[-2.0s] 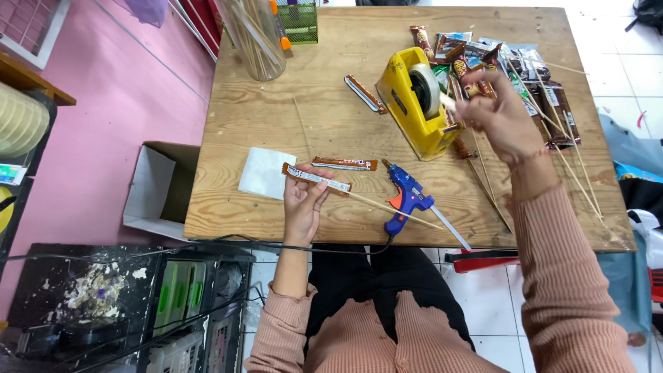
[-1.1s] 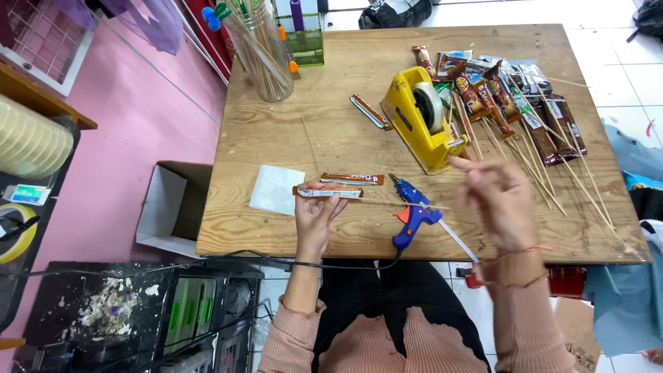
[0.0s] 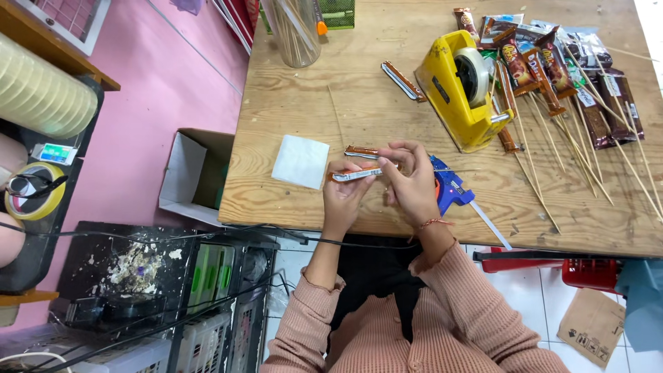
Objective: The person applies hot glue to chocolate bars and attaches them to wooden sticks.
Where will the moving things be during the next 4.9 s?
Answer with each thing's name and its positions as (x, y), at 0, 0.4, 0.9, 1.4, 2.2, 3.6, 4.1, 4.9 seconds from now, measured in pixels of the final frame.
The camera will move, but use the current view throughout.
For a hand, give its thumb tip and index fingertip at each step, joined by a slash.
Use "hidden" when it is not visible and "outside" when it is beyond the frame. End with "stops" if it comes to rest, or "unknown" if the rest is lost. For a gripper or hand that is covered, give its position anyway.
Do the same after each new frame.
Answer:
left hand: (374, 175)/(358, 170) (366, 174)/(349, 166) (362, 171)/(345, 169) (356, 168)/(341, 170) (345, 163)/(331, 167) (366, 174)/(346, 142) (370, 178)/(359, 147) (370, 180)/(358, 147)
right hand: (382, 159)/(393, 144) (374, 170)/(390, 150) (382, 172)/(379, 157) (366, 176)/(369, 168) (421, 158)/(432, 137) (501, 129)/(494, 107) (405, 183)/(409, 171) (386, 177)/(386, 172)

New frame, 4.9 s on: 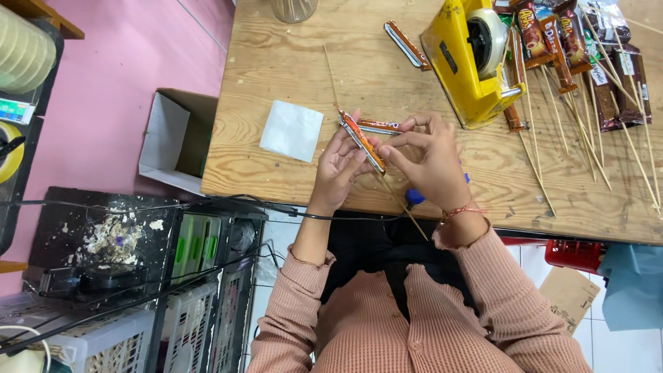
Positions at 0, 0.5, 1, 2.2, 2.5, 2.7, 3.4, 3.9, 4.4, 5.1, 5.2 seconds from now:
thin brown chocolate bar with wooden stick: (363, 143) (358, 142) (361, 142) (349, 133) (348, 135) (348, 131) (346, 125) (349, 132) (354, 137) stops
left hand: (365, 152)/(354, 114) (363, 154)/(353, 116) (364, 154)/(354, 116) (355, 145)/(355, 128) (355, 143)/(357, 127) (353, 141)/(357, 124) (357, 142)/(357, 132) (361, 145)/(358, 139) (362, 144)/(359, 140) (363, 143)/(371, 129) (361, 144)/(368, 128)
right hand: (382, 150)/(382, 144) (376, 152)/(377, 147) (410, 125)/(413, 116) (396, 150)/(392, 131) (406, 144)/(396, 124) (404, 146)/(397, 121) (371, 156)/(367, 133) (373, 159)/(369, 124) (365, 169)/(365, 129) (378, 156)/(384, 143) (373, 158)/(380, 153)

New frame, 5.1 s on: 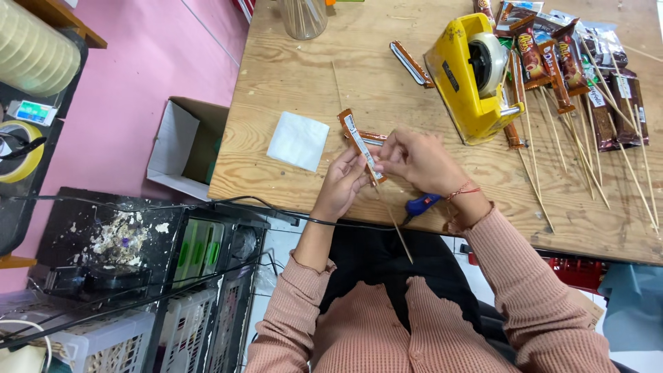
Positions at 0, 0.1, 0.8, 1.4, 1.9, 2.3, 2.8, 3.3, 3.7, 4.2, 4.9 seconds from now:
thin brown chocolate bar with wooden stick: (362, 147) (361, 147) (361, 154) (343, 159) (330, 145) (612, 48) (572, 80) stops
thin brown chocolate bar: (375, 139) (375, 139) (375, 139) (375, 139) (375, 139) (375, 139) (376, 138) (354, 115) (350, 124) (355, 130) (373, 137)
blue hot glue gun: (423, 202) (423, 202) (423, 202) (423, 202) (423, 202) (423, 202) (423, 202) (450, 173) (470, 162) (473, 159) (461, 174)
left hand: (367, 155)/(375, 142) (365, 156)/(372, 141) (367, 159)/(367, 140) (347, 172)/(350, 154) (330, 152)/(328, 127) (363, 153)/(362, 143) (376, 144)/(375, 134) (358, 133)/(348, 108) (348, 129)/(361, 118) (351, 129)/(366, 124) (371, 141)/(383, 132)
right hand: (382, 168)/(387, 156) (377, 170)/(383, 165) (380, 171)/(379, 170) (364, 183)/(363, 187) (416, 205)/(404, 224) (587, 164)/(573, 163) (426, 231)/(422, 194) (460, 216)/(479, 209) (471, 182)/(448, 167) (473, 172)/(448, 166) (455, 180)/(450, 176)

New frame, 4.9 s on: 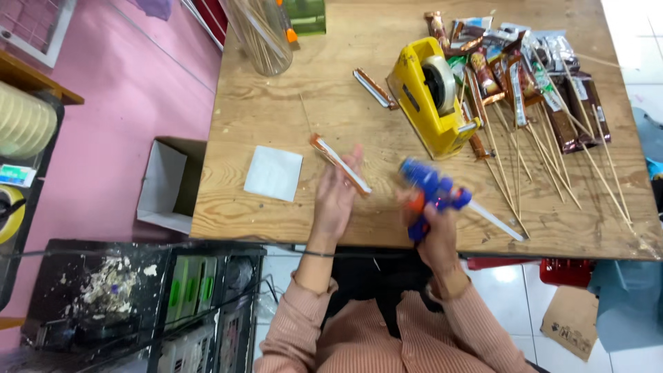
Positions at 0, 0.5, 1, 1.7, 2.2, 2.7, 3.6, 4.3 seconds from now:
thin brown chocolate bar: (341, 165) (352, 178) (353, 179) (343, 176) (341, 175) (305, 177) (312, 179) (314, 177)
blue hot glue gun: (432, 191) (420, 206) (415, 206) (413, 211) (403, 215) (395, 174) stops
left hand: (340, 168)/(351, 158) (353, 183)/(355, 170) (355, 183)/(356, 169) (345, 180)/(347, 167) (341, 180)/(343, 167) (303, 184)/(299, 165) (310, 187)/(309, 168) (314, 186)/(311, 166)
right hand: (426, 197)/(421, 193) (418, 214)/(403, 225) (410, 213)/(401, 229) (406, 217)/(410, 242) (402, 222)/(412, 238) (404, 179)/(391, 177) (535, 176)/(534, 169) (576, 178)/(581, 181)

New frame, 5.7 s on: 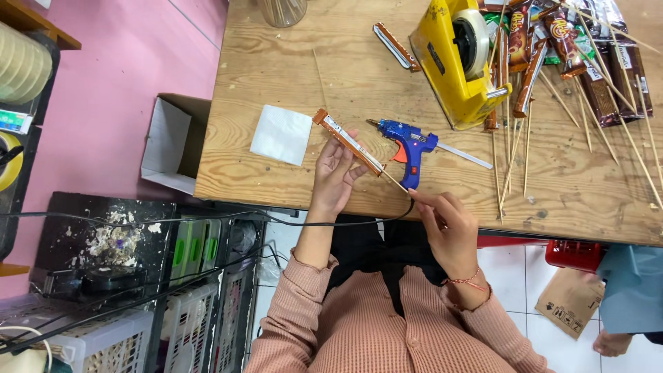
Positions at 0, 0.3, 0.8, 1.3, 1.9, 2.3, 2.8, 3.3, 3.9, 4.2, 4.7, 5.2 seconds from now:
thin brown chocolate bar: (349, 143) (349, 143) (348, 144) (349, 148) (353, 149) (354, 149) (353, 149) (352, 148) (350, 147) (355, 146) (369, 155) (370, 161)
wooden stick: (402, 186) (402, 185) (401, 184) (401, 187) (405, 186) (406, 184) (407, 184) (412, 190) (412, 188) (415, 191) (412, 222) (411, 226)
left hand: (348, 148)/(351, 131) (349, 148)/(350, 133) (348, 149)/(349, 134) (350, 147)/(354, 131) (347, 144)/(357, 143) (355, 145)/(356, 141) (361, 149)/(355, 141) (358, 147)/(358, 143) (358, 145)/(355, 138) (361, 145)/(357, 136) (377, 155)/(376, 149) (380, 158)/(377, 156)
right hand: (419, 201)/(410, 193) (423, 202)/(412, 193) (424, 199)/(412, 191) (424, 199)/(411, 190) (425, 198)/(416, 191) (428, 195)/(418, 190) (428, 197)/(418, 191) (490, 66)/(492, 62) (496, 116)/(492, 88) (491, 109)/(482, 87) (459, 164)/(473, 82) (387, 170)/(387, 131)

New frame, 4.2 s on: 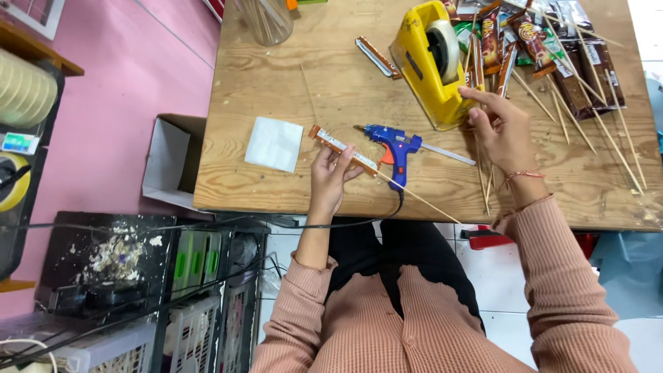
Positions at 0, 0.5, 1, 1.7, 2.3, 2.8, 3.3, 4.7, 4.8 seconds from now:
thin brown chocolate bar: (345, 150) (359, 158) (359, 162) (356, 159) (356, 161) (356, 164) (364, 169) (364, 173) (360, 173)
wooden stick: (404, 190) (403, 220) (401, 222) (401, 215) (402, 211) (404, 211) (411, 217) (405, 231) (407, 228)
left hand: (350, 149)/(346, 141) (366, 158)/(365, 152) (369, 160)/(366, 158) (366, 158)/(362, 161) (366, 158)/(359, 162) (361, 158)/(355, 161) (371, 171)/(368, 164) (368, 179)/(361, 142) (364, 178)/(357, 144)
right hand: (468, 108)/(458, 88) (440, 159)/(445, 82) (374, 169)/(371, 132) (372, 176)/(379, 152) (365, 181)/(370, 152) (363, 185)/(365, 151) (386, 173)/(382, 167) (388, 179)/(385, 181) (394, 176)/(390, 178)

